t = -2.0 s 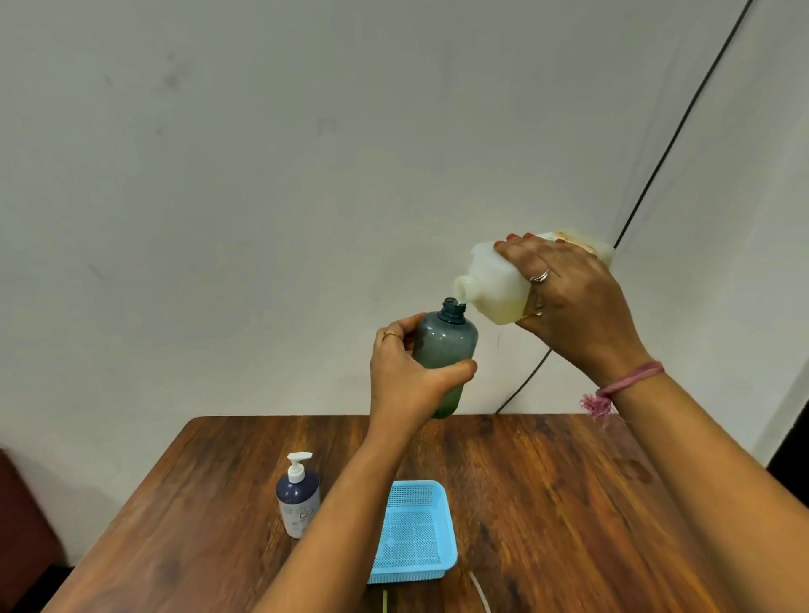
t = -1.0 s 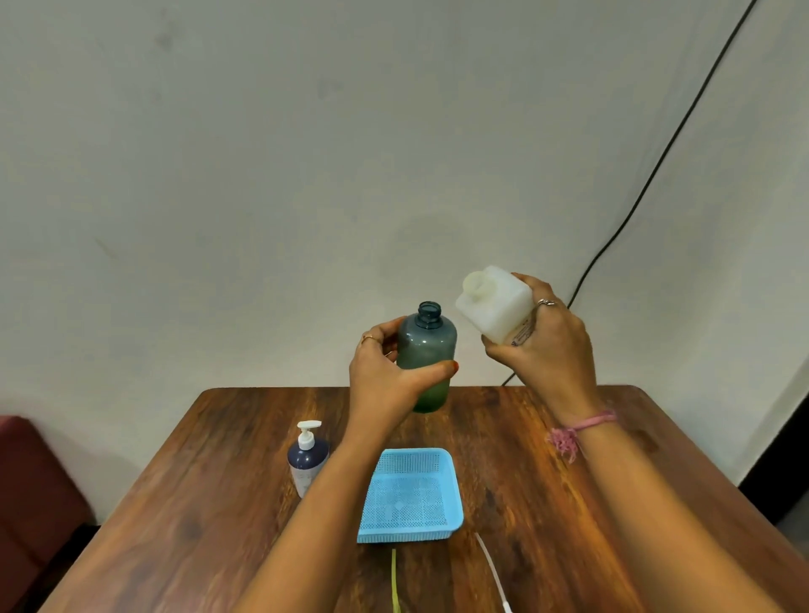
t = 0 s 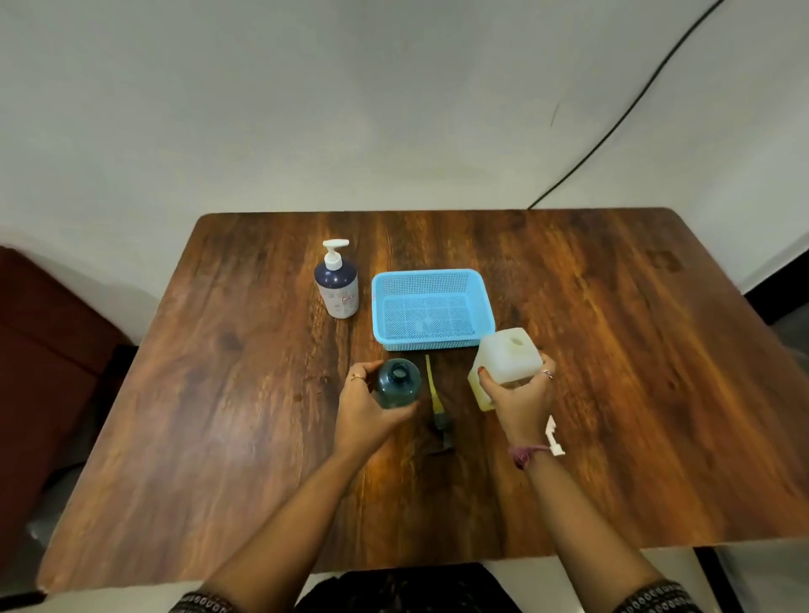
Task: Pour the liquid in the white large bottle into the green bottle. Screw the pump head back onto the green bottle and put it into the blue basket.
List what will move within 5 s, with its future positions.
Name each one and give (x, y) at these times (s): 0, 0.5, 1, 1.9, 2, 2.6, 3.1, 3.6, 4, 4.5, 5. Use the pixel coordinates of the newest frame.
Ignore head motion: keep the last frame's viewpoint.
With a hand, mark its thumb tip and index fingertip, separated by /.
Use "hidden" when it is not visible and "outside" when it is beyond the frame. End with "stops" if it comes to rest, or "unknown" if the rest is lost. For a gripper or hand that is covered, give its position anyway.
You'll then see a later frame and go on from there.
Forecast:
large white bottle: (504, 367) (500, 383) stops
green bottle: (398, 383) (389, 396) (389, 396) (369, 319) (369, 303) (358, 180) (354, 100) (346, 77) (354, 82) (357, 88) (366, 86)
dark green pump head with yellow tube: (440, 420) (440, 420) (436, 409) (455, 220) (458, 158) outside outside outside outside outside outside
left hand: (421, 407)/(388, 369) (412, 418)/(375, 377) (410, 424)/(384, 378) (394, 349)/(363, 306) (391, 330)/(362, 284) (388, 197)/(337, 133) (392, 111)/(329, 36) (387, 77)/outside (396, 83)/(324, 8) (403, 88)/(328, 19) (413, 88)/(336, 20)
right hand: (477, 372)/(528, 350) (474, 396)/(535, 371) (450, 457)/(422, 423) (443, 236)/(447, 205) (441, 171)/(452, 135) outside outside outside outside outside outside

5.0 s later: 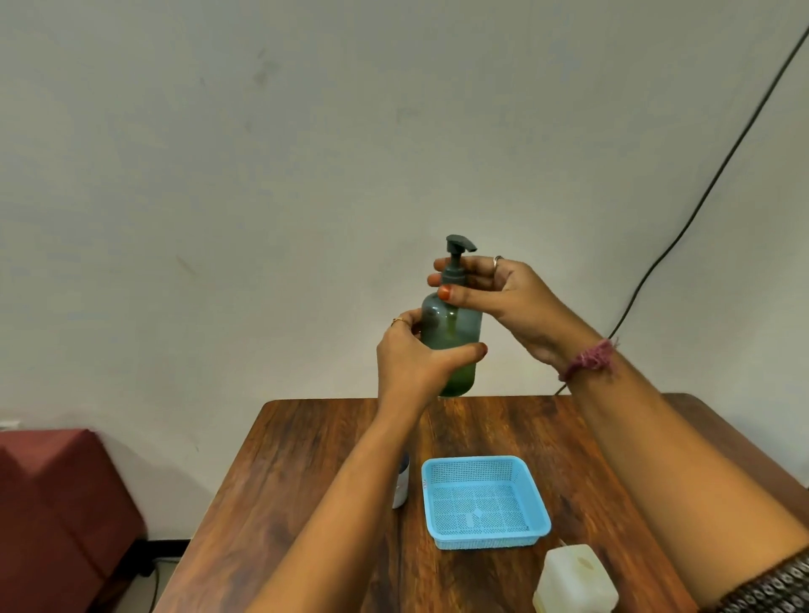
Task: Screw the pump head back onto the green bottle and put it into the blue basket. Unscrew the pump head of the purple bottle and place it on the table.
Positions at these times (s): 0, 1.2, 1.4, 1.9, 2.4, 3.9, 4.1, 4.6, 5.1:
green bottle: (450, 341) (463, 354) (458, 353) (459, 364) (457, 402) (451, 494) stops
dark green pump head with yellow tube: (454, 265) (469, 280) (463, 284) (466, 301) (463, 355) (455, 460) stops
purple bottle: (402, 483) (402, 483) (402, 483) (402, 483) (402, 483) (385, 459) (388, 448) (390, 401) (402, 347)
white pump head with straight tube: hidden hidden hidden hidden hidden (393, 447) (397, 433) (414, 360) (426, 282)
left hand: (482, 344)/(430, 306) (493, 359)/(441, 322) (491, 361)/(439, 324) (487, 376)/(444, 334) (475, 432)/(431, 379) (409, 481)/(377, 455) (416, 471)/(379, 441) (433, 424)/(389, 387) (452, 357)/(400, 316)
right hand: (441, 296)/(441, 269) (451, 306)/(440, 292) (435, 304)/(440, 291) (437, 325)/(453, 295) (440, 399)/(457, 363) (452, 481)/(472, 450) (438, 453)/(453, 426) (391, 369)/(406, 357) (395, 298)/(419, 277)

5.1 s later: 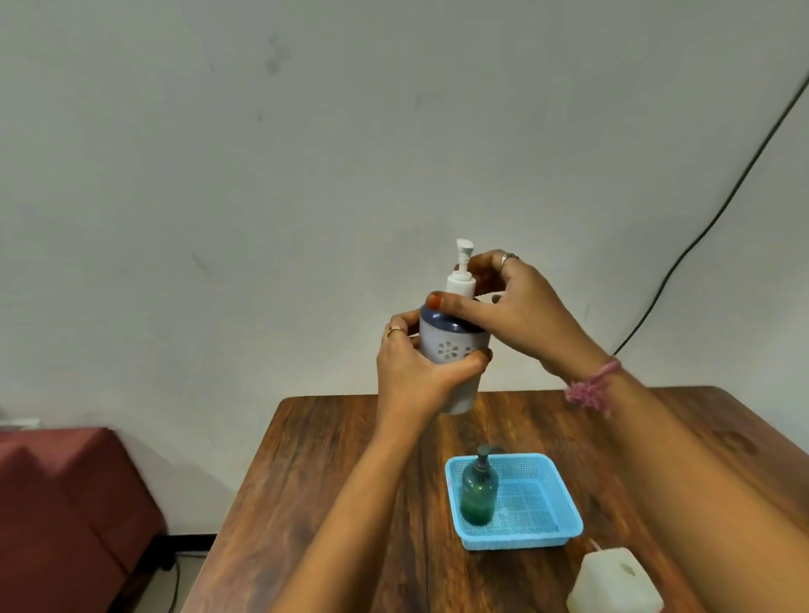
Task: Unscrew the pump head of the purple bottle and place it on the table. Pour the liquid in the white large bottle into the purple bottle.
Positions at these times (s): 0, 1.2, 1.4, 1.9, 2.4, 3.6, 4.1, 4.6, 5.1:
large white bottle: (613, 585) (613, 585) (613, 585) (613, 585) (613, 585) (613, 585) (613, 585) (627, 598) (616, 417)
purple bottle: (454, 351) (468, 318) (468, 316) (469, 318) (445, 360) (449, 499) (460, 497) (477, 497) (523, 406)
white pump head with straight tube: (461, 277) (464, 239) (462, 240) (472, 238) (535, 209) outside (580, 583) stops
left hand: (493, 357)/(434, 314) (495, 322)/(439, 283) (494, 320)/(437, 280) (494, 328)/(439, 286) (471, 379)/(421, 331) (467, 524)/(423, 469) (478, 523)/(435, 468) (490, 516)/(448, 459) (525, 416)/(480, 366)
right hand: (433, 296)/(455, 271) (453, 241)/(471, 209) (454, 230)/(483, 195) (464, 243)/(483, 207) (534, 199)/(554, 177) outside outside (592, 589)/(635, 587) (579, 414)/(621, 383)

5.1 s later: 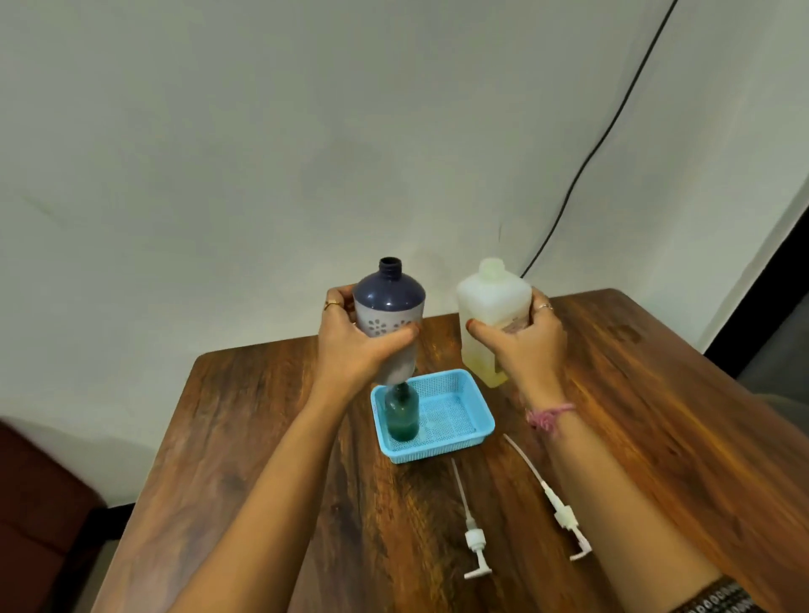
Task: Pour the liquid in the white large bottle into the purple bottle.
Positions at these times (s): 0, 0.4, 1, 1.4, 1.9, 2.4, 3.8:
large white bottle: (493, 320) (460, 182) (437, 127) (443, 121) (439, 114) (435, 107) (439, 99)
purple bottle: (389, 320) (391, 253) (371, 225) (367, 228) (363, 229) stops
left hand: (415, 333)/(367, 288) (420, 259)/(366, 214) (404, 229)/(341, 182) (400, 231)/(338, 186) (396, 233)/(333, 187) (392, 231)/(330, 186) (393, 229)/(327, 184)
right hand: (470, 324)/(510, 289) (439, 224)/(468, 154) (440, 172)/(431, 82) (437, 165)/(419, 74) (434, 163)/(411, 69) (424, 153)/(403, 66) (430, 147)/(406, 60)

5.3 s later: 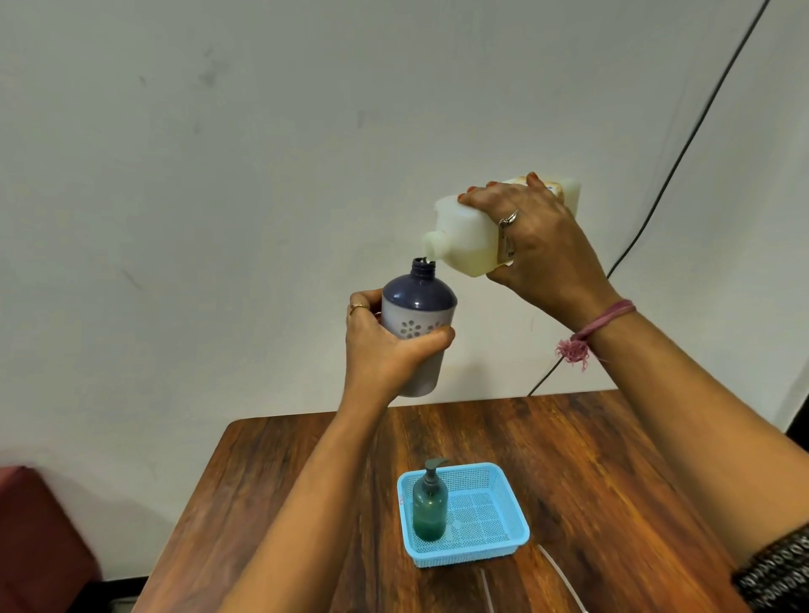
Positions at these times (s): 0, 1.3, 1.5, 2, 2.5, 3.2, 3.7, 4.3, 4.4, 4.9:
large white bottle: (499, 227) (501, 224) (500, 225) (496, 219) (493, 219) (489, 215) (489, 213) (488, 209) (487, 210) (485, 202)
right hand: (486, 261)/(470, 196) (487, 255)/(469, 195) (486, 256)/(469, 197) (482, 250)/(463, 192) (480, 251)/(461, 193) (477, 246)/(457, 190) (478, 242)/(455, 190) (476, 241)/(454, 190) (475, 240)/(453, 190) (474, 230)/(447, 186)

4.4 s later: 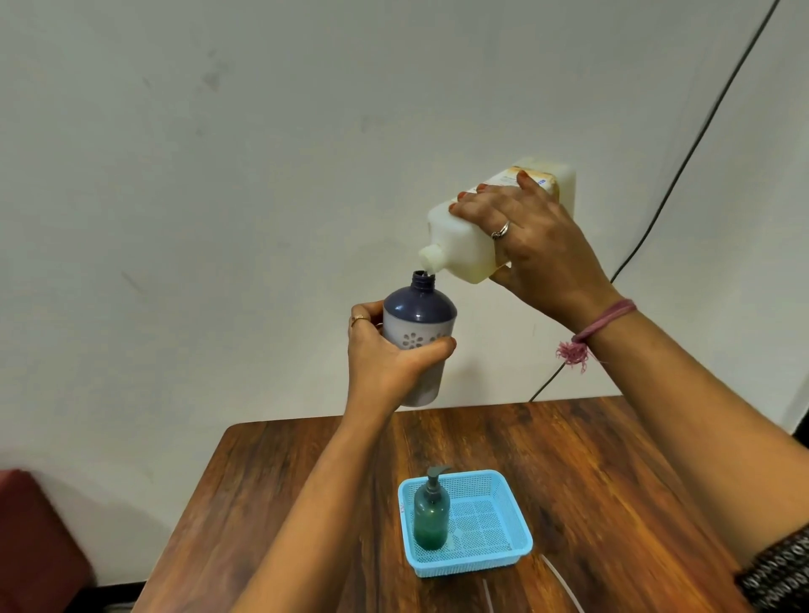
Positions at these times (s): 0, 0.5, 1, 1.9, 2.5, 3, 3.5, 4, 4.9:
large white bottle: (497, 221) (494, 214) (494, 209) (492, 198) (498, 207) (498, 258) (504, 372) (560, 558) outside
purple bottle: (418, 339) (417, 335) (417, 338) (417, 339) (418, 339) (420, 348) (437, 434) (456, 591) outside
left hand: (451, 343)/(393, 300) (449, 339)/(393, 297) (450, 341)/(394, 299) (450, 342)/(395, 300) (452, 343)/(393, 301) (455, 354)/(395, 314) (466, 453)/(418, 401) outside/(442, 562) outside
right hand: (484, 252)/(463, 201) (482, 241)/(457, 198) (485, 231)/(455, 196) (485, 221)/(450, 195) (484, 234)/(454, 196) (478, 283)/(475, 227) (494, 404)/(510, 341) (533, 568)/(578, 526) outside

